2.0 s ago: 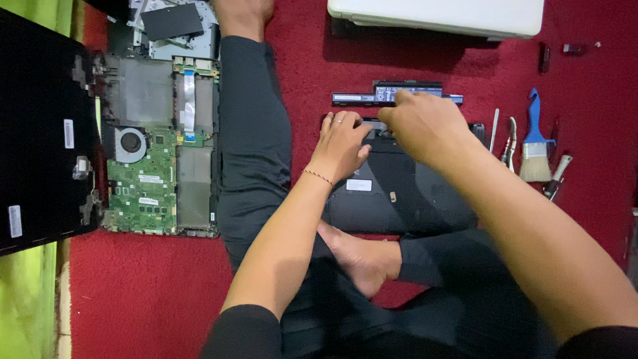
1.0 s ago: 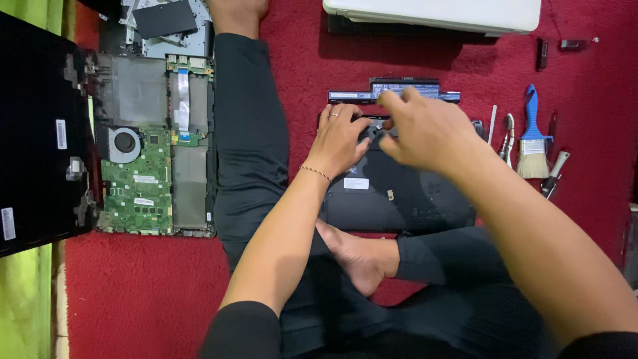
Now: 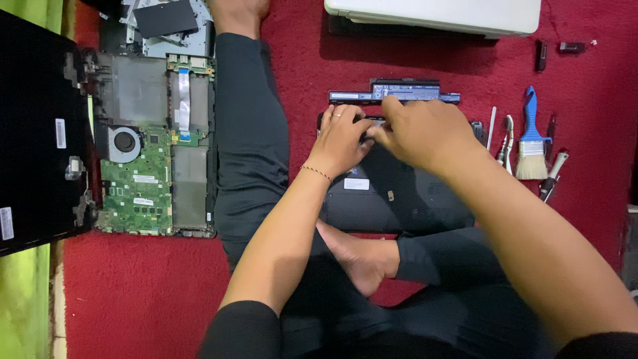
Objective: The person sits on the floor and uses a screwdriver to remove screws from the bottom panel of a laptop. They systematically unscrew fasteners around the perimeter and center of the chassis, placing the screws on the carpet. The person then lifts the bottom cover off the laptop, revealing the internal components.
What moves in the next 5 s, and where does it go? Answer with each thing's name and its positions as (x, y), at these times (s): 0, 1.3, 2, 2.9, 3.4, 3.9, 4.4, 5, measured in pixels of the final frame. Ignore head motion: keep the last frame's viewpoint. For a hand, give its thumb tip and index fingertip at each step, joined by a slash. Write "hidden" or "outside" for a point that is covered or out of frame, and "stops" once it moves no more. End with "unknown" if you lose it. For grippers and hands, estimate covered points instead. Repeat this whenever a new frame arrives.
orange-and-black screwdriver: (384, 126) (398, 122) (398, 122) (391, 123) (404, 118) (507, 128) (523, 137) (505, 128)
left hand: (369, 146)/(371, 128) (368, 144)/(370, 127) (367, 143)/(369, 127) (367, 144)/(368, 127) (370, 141)/(371, 126) (318, 108)/(316, 111) (301, 127)/(304, 132) (306, 125)/(312, 123)
right hand: (385, 129)/(396, 120) (404, 127)/(407, 115) (401, 127)/(407, 119) (393, 128)/(398, 116) (409, 120)/(413, 109) (490, 128)/(510, 119) (511, 137)/(526, 131) (498, 120)/(517, 128)

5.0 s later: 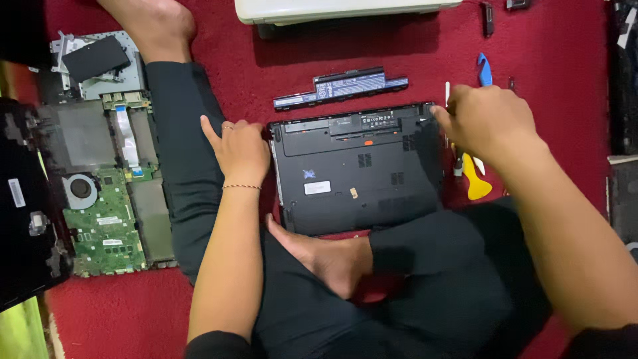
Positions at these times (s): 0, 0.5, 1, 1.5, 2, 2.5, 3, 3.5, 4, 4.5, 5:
orange-and-black screwdriver: (444, 113) (441, 118) (433, 114) (434, 117) (438, 113) (438, 114) (444, 117) (402, 140) (487, 113) (482, 114) (466, 110)
left hand: (254, 141)/(261, 137) (348, 165)/(345, 137) (355, 174)/(358, 148) (355, 173)/(357, 146) (356, 173)/(358, 146) (356, 173)/(359, 145) (356, 174)/(359, 146) (354, 165)/(350, 147) (311, 149)/(312, 160) (253, 131)/(243, 133) (257, 135)/(248, 137)
right hand: (433, 107)/(457, 110) (439, 116)/(457, 115) (434, 116)/(443, 103) (431, 110)/(449, 94) (441, 103)/(453, 98) (443, 108)/(452, 104) (448, 116)/(459, 107) (413, 142)/(417, 128) (492, 114)/(504, 110) (481, 116)/(492, 113) (465, 104)/(480, 106)

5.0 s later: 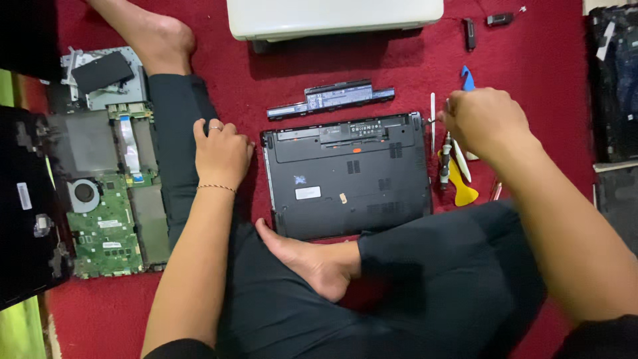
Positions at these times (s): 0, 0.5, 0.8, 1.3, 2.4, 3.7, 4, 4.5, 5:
orange-and-black screwdriver: (445, 118) (443, 118) (446, 116) (446, 115) (454, 118) (442, 116) (464, 116) (461, 112) (453, 106)
left hand: (250, 142)/(242, 144) (256, 149)/(244, 147) (208, 126)/(210, 122) (243, 148)/(254, 150) (251, 128)/(259, 129) (306, 139)/(305, 135) (255, 134)/(257, 129) (248, 140)/(248, 143) (250, 145)/(249, 145)
right hand: (443, 112)/(457, 114) (435, 119)/(448, 105) (442, 105)/(462, 96) (440, 109)/(459, 108) (451, 110)/(468, 102) (428, 112)/(447, 105) (466, 114)/(484, 111) (461, 112)/(476, 111) (441, 110)/(462, 99)

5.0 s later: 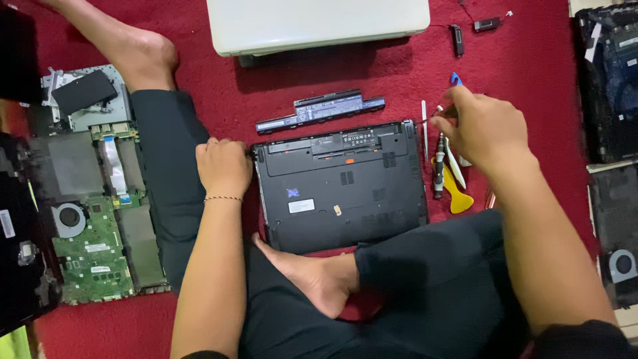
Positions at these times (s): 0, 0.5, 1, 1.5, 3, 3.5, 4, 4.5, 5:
orange-and-black screwdriver: (446, 115) (438, 118) (433, 119) (433, 118) (437, 118) (436, 116) (437, 116) (403, 129) (395, 125)
left hand: (241, 158)/(240, 158) (241, 153)/(244, 150) (255, 148)/(258, 138) (250, 131)/(255, 124) (253, 127)/(255, 115) (253, 127)/(255, 118) (254, 127)/(257, 119) (311, 154)/(313, 137) (256, 134)/(256, 133)
right hand: (434, 118)/(454, 107) (430, 108)/(453, 113) (436, 116)/(450, 109) (432, 109)/(449, 101) (436, 124)/(445, 90) (437, 124)/(446, 91) (436, 120)/(447, 107) (419, 127)/(423, 121) (398, 126)/(408, 119)

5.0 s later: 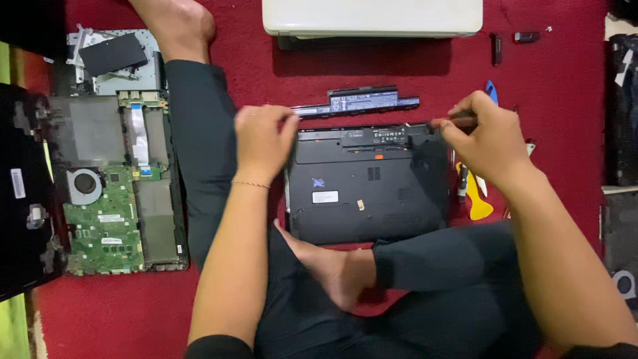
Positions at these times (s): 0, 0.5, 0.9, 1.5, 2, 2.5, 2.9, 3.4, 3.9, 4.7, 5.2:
orange-and-black screwdriver: (441, 123) (470, 122) (469, 122) (457, 116) (455, 116) (455, 118) (456, 117) (456, 118) (456, 117) (461, 124) (413, 133)
left hand: (295, 116)/(294, 116) (271, 133)/(267, 140) (269, 135)/(263, 137) (279, 129)/(284, 123) (303, 123)/(306, 113) (308, 122)/(310, 115) (308, 123)/(311, 115) (312, 125)/(316, 117) (326, 130)/(328, 120) (323, 129)/(326, 119) (345, 135)/(349, 129)
right hand: (444, 125)/(455, 118) (468, 123)/(480, 117) (467, 125)/(477, 120) (457, 123)/(453, 119) (457, 110)/(464, 102) (451, 127)/(458, 98) (460, 109)/(469, 103) (454, 116)/(469, 112) (453, 115)/(471, 111) (462, 126)/(475, 123) (428, 135)/(436, 129)

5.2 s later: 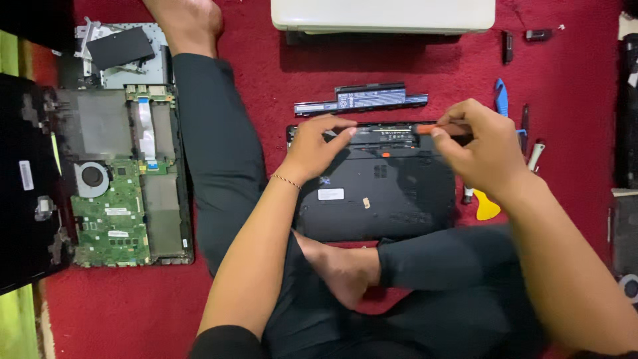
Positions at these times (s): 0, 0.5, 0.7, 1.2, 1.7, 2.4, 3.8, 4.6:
orange-and-black screwdriver: (423, 130) (435, 122) (427, 124) (408, 121) (400, 120) (398, 113) (402, 116) (365, 120)
left hand: (353, 131)/(357, 125) (293, 110)/(293, 108) (285, 119)/(283, 117) (277, 127)/(275, 127) (274, 129)/(274, 130) (286, 131)/(284, 117) (310, 148)/(309, 139) (276, 127)/(276, 124)
right hand: (438, 132)/(446, 126) (432, 130)/(444, 117) (422, 130)/(432, 122) (410, 130)/(414, 122) (403, 124)/(396, 116) (404, 122)/(399, 90) (404, 125)/(408, 104) (369, 128)/(377, 111)

